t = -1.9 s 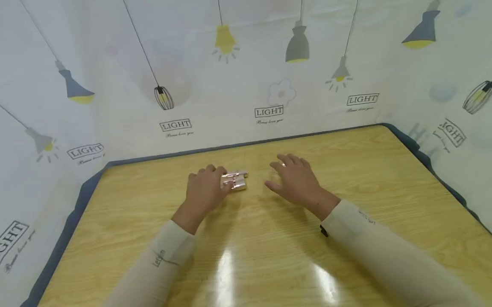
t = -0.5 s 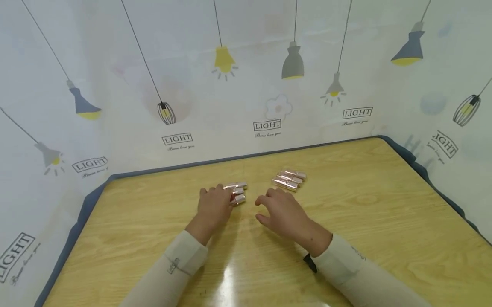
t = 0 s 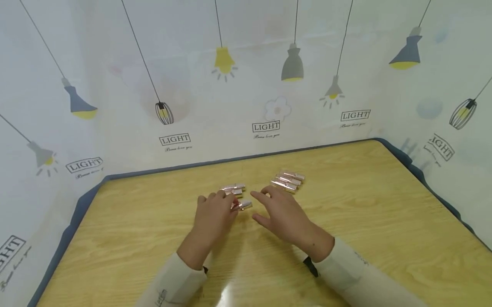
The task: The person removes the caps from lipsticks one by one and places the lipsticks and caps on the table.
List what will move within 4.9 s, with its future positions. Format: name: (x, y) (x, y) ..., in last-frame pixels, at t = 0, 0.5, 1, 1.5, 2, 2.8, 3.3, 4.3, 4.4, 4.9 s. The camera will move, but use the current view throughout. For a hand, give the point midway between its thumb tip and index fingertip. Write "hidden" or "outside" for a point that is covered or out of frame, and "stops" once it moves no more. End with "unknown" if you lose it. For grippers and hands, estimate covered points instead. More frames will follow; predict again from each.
rose-gold lipstick: (242, 206) (253, 212) (250, 213) (249, 212) (250, 213) stops
clear lipstick cap: (235, 208) (245, 214) (243, 213) (241, 212) (241, 213) (243, 214) (243, 214) (241, 216) stops
left hand: (239, 206) (248, 212) (246, 213) (244, 210) (246, 213) stops
right hand: (252, 204) (256, 210) (253, 212) (254, 211) (255, 214) stops

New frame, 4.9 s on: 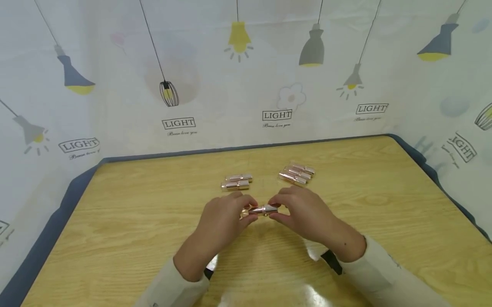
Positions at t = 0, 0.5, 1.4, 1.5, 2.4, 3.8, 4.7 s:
rose-gold lipstick: (264, 210) (265, 210) (272, 199) (273, 198) (273, 192) (261, 204) (256, 208)
left hand: (257, 210) (258, 211) (245, 205) stops
right hand: (269, 210) (270, 209) (277, 200) (277, 200) (276, 197) (259, 208) (257, 212)

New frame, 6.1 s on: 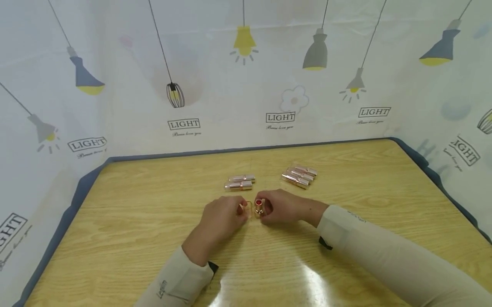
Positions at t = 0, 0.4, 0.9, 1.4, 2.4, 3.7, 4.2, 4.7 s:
rose-gold lipstick: (296, 181) (296, 181) (294, 179) (296, 179) (293, 183) (276, 205) (272, 210) (273, 212)
clear lipstick cap: (288, 177) (288, 177) (287, 177) (288, 176) (284, 179) (264, 205) (261, 210) (262, 212)
left hand: (248, 209) (248, 209) (248, 209) (248, 209) (247, 208) (271, 202) (271, 209) (271, 210)
right hand: (259, 212) (272, 201) (295, 181) (298, 182) (292, 184) (281, 207) (275, 210) (276, 212)

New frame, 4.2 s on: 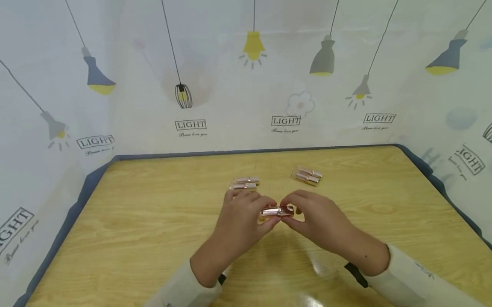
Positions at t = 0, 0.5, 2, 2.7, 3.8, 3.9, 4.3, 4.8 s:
clear lipstick cap: (267, 212) (268, 214) (265, 210) (263, 214) (255, 206) (253, 207) (249, 209) (251, 210)
left hand: (277, 211) (276, 213) (272, 211) (272, 213) (261, 206) (259, 205) stops

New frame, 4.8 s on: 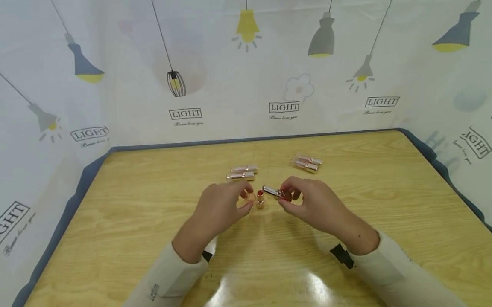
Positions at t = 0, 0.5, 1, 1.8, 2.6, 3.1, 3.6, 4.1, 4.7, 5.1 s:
rose-gold lipstick: (277, 194) (275, 196) (274, 197) (270, 203) (264, 210) stops
clear lipstick cap: (248, 201) (250, 202) (249, 205) (250, 208) stops
left hand: (252, 197) (253, 201) (252, 207) (255, 205) (249, 207) stops
right hand: (279, 197) (277, 199) (276, 200) (272, 207) (265, 213) (264, 212) (276, 206) (296, 175) (301, 167) (299, 166)

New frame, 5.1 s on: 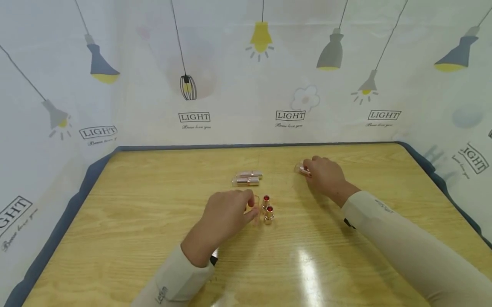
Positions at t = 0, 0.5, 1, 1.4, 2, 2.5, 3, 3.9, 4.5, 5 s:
rose-gold lipstick with clear cap: (305, 171) (306, 172) (299, 173) (291, 173) (272, 186) (267, 194) (269, 201) stops
left hand: (255, 210) (255, 210) (255, 208) (254, 204) (258, 181) (264, 188) (265, 194) (267, 193) (266, 196) (266, 199)
right hand: (303, 172) (304, 171) (299, 172) (290, 175) (272, 189) (268, 194) (268, 198) (273, 197) stops

